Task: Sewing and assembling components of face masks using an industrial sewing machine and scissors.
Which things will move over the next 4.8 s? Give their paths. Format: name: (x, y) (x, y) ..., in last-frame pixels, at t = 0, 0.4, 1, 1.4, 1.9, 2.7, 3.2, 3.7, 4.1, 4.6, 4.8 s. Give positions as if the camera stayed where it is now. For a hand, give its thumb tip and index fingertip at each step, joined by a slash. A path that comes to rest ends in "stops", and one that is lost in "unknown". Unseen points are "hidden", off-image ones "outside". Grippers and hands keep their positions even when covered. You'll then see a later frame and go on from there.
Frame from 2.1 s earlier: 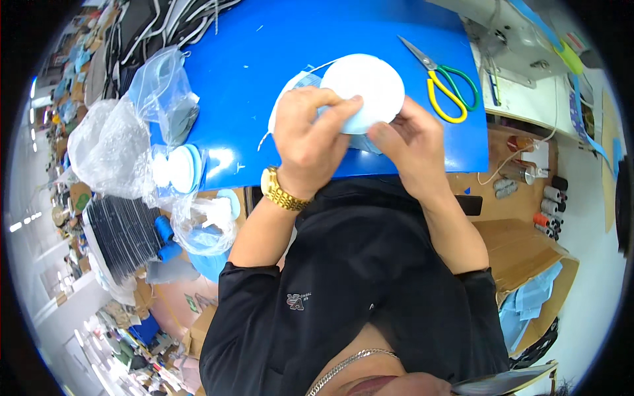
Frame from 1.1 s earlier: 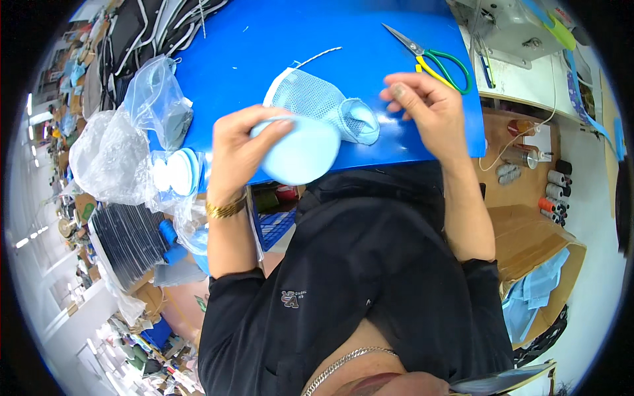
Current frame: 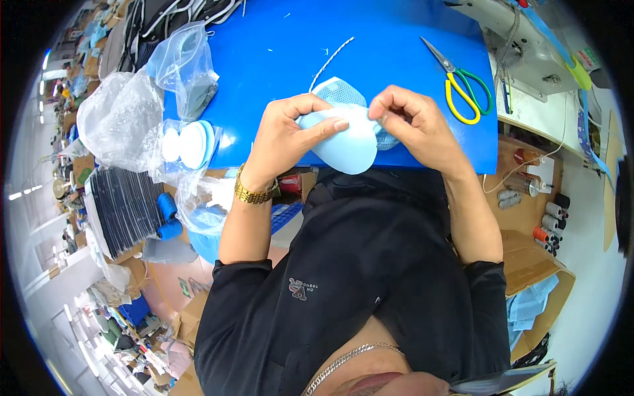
light blue mesh drawstring pouch: (347, 97) (347, 97) (347, 97) (347, 97) (343, 95) (376, 145) (355, 124) (361, 69) (361, 56) (366, 56) (366, 56)
round light blue fabric piece: (344, 139) (347, 137) (344, 133) (345, 132) (342, 133) (339, 126) (358, 84) (381, 25) (387, 9) stops
left hand: (345, 126)/(334, 121) (347, 120)/(342, 117) (348, 118)/(341, 112) (345, 110)/(334, 109) (342, 108)/(332, 107) (345, 95)/(341, 85) (364, 44)/(369, 47) outside outside stops
right hand: (378, 116)/(371, 116) (367, 129)/(373, 124) (364, 132)/(371, 125) (362, 125)/(374, 124) (360, 123)/(375, 125) (360, 118)/(368, 120) (385, 82)/(385, 84) (408, 29)/(406, 35) (415, 13)/(412, 18) (416, 10)/(414, 17) (418, 9)/(415, 16)

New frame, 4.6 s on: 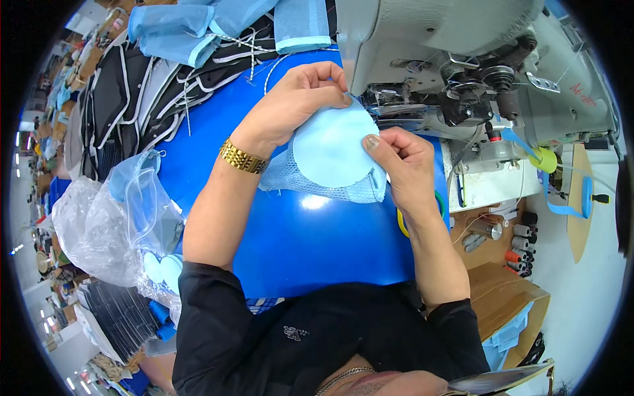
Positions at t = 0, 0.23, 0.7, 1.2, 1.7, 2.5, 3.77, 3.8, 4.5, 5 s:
light blue mesh drawstring pouch: (317, 186) (316, 186) (315, 174) (322, 170) (325, 168) (325, 160) (333, 148) (331, 148) (317, 153) (328, 155)
round light blue fabric piece: (335, 144) (335, 142) (337, 135) (338, 130) (337, 129) (337, 125) (341, 116) (338, 116) (328, 124) (342, 126)
left hand: (349, 99)/(348, 92) (352, 99)/(349, 90) (359, 87)/(365, 76) (353, 84)/(363, 72) (360, 79)/(364, 67) (351, 77)/(351, 67) (361, 86)/(364, 66) (360, 87)/(364, 65) (345, 93)/(352, 65) (358, 97)/(362, 65)
right hand: (365, 139)/(363, 145) (367, 137)/(363, 143) (368, 131)/(364, 135) (365, 129)/(358, 132) (365, 126)/(358, 132) (364, 122)/(362, 131) (611, 144)/(608, 137) unknown

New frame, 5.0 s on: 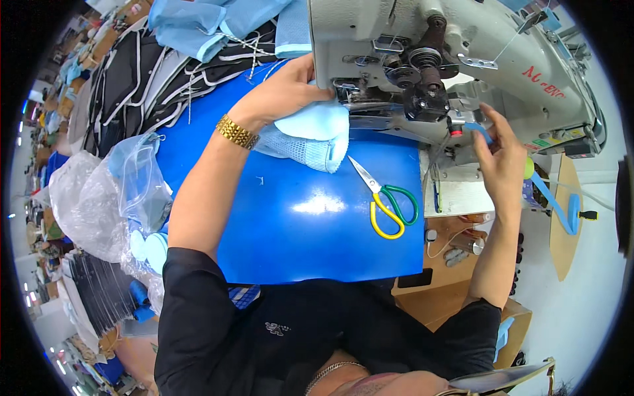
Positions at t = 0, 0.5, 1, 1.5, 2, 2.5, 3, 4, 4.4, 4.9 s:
light blue mesh drawstring pouch: (302, 148) (293, 149) (279, 141) (279, 141) (279, 141) (279, 141) (279, 141) (294, 147) stops
round light blue fabric piece: (312, 120) (300, 121) (300, 110) (300, 110) (300, 110) (300, 110) (300, 110) (311, 127) stops
small white label: hidden hidden hidden hidden hidden (222, 241) (290, 228) (329, 113) (324, 113) (324, 110)
left hand: (333, 98)/(342, 71) (311, 89)/(309, 68) (169, 234)/(169, 231) (182, 298)/(179, 294) (177, 292)/(178, 291) (214, 235)/(209, 235) (286, 231)/(292, 199) (323, 109)/(320, 112) (327, 107)/(323, 114) (328, 105)/(324, 110)
right hand: (475, 134)/(481, 104) (427, 192)/(432, 174) (384, 195)/(385, 178) (391, 187)/(393, 173) (388, 187)/(387, 173) (290, 251)/(280, 225) (307, 224)/(309, 222) (327, 127)/(326, 135) stops

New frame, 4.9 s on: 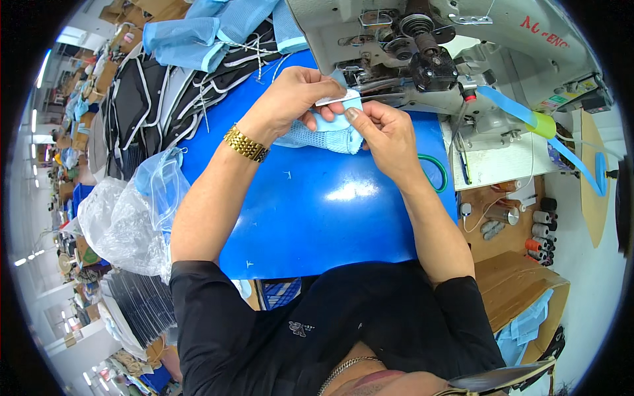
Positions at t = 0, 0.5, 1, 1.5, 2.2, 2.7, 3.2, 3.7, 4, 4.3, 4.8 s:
light blue mesh drawstring pouch: (322, 139) (322, 142) (318, 137) (319, 141) (341, 125) (330, 157) (375, 124) (340, 120) (345, 134) (341, 141) (341, 142)
round light blue fabric piece: (335, 117) (334, 118) (330, 109) (315, 95) (308, 70) (319, 63) (321, 70) (318, 87) (304, 73) (305, 70) (310, 76)
small white label: (341, 97) (341, 98) (333, 93) (328, 87) (328, 87) (328, 87) (328, 87) (328, 87) hidden hidden hidden
left hand: (345, 91)/(341, 96) (346, 91)/(342, 97) (344, 83)/(342, 91) (284, 125)/(279, 129) (332, 132)/(337, 123) (354, 138)/(360, 125) (348, 140)/(349, 133) (346, 174)/(352, 160) (337, 118)/(344, 97) (333, 110)/(345, 94) (334, 112)/(346, 99)
right hand: (349, 114)/(347, 120) (350, 110)/(346, 120) (353, 98)/(348, 113) (351, 118)/(348, 120) (360, 132)/(360, 139) (379, 141)/(369, 131) (317, 132)/(313, 118) (355, 126)/(352, 123) (352, 138)/(345, 124) (340, 132)/(338, 123) (347, 129)/(341, 119)

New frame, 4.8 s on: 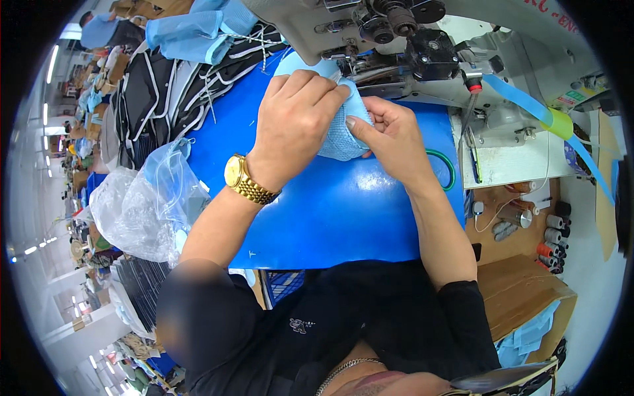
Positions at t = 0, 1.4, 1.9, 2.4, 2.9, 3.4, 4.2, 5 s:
light blue mesh drawstring pouch: (343, 134) (346, 120) (339, 121) (340, 118) (337, 129) (333, 129) (339, 131) (344, 123)
round light blue fabric piece: (307, 65) (307, 66) (325, 72) (324, 71) (332, 73) (335, 76) (335, 79) (331, 75)
right hand: (348, 119)/(343, 110) (355, 107)/(363, 114) (355, 109)/(361, 108) (355, 105)/(359, 103) (361, 105)/(362, 101) (353, 150)/(359, 144) (356, 118)/(349, 104) (357, 105)/(354, 103)

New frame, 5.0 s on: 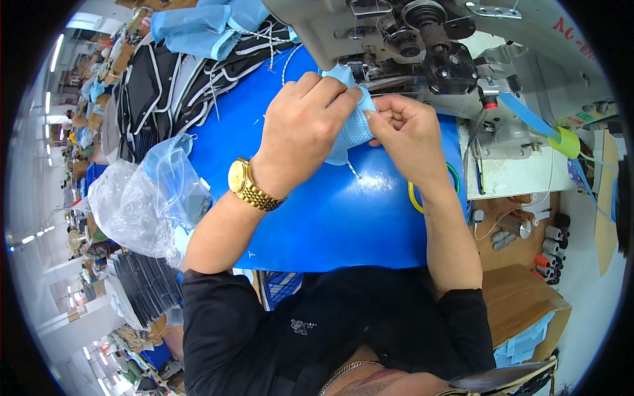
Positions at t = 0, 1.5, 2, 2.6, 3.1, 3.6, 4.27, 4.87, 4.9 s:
light blue mesh drawstring pouch: (352, 129) (353, 120) (358, 124) (348, 133) (348, 134) (361, 108) (362, 104) (360, 98) (360, 99)
round light blue fabric piece: (341, 79) (344, 94) (342, 87) (340, 90) (337, 85) (343, 85) (331, 83) (325, 77) (325, 78)
left hand: (340, 109)/(356, 94) (347, 107)/(342, 85) (343, 110)/(338, 97) (329, 120)/(343, 105) (336, 119)/(351, 105) (350, 109)/(353, 94) (351, 117)/(355, 108) (350, 112)/(356, 102) (350, 110)/(357, 100)
right hand: (365, 111)/(362, 109) (357, 148)/(353, 137) (361, 123)/(363, 134) (360, 125)/(356, 126) (353, 127)/(356, 134) (362, 120)/(370, 129) (363, 117)/(361, 122) (363, 113)/(358, 117) (364, 111)/(359, 115)

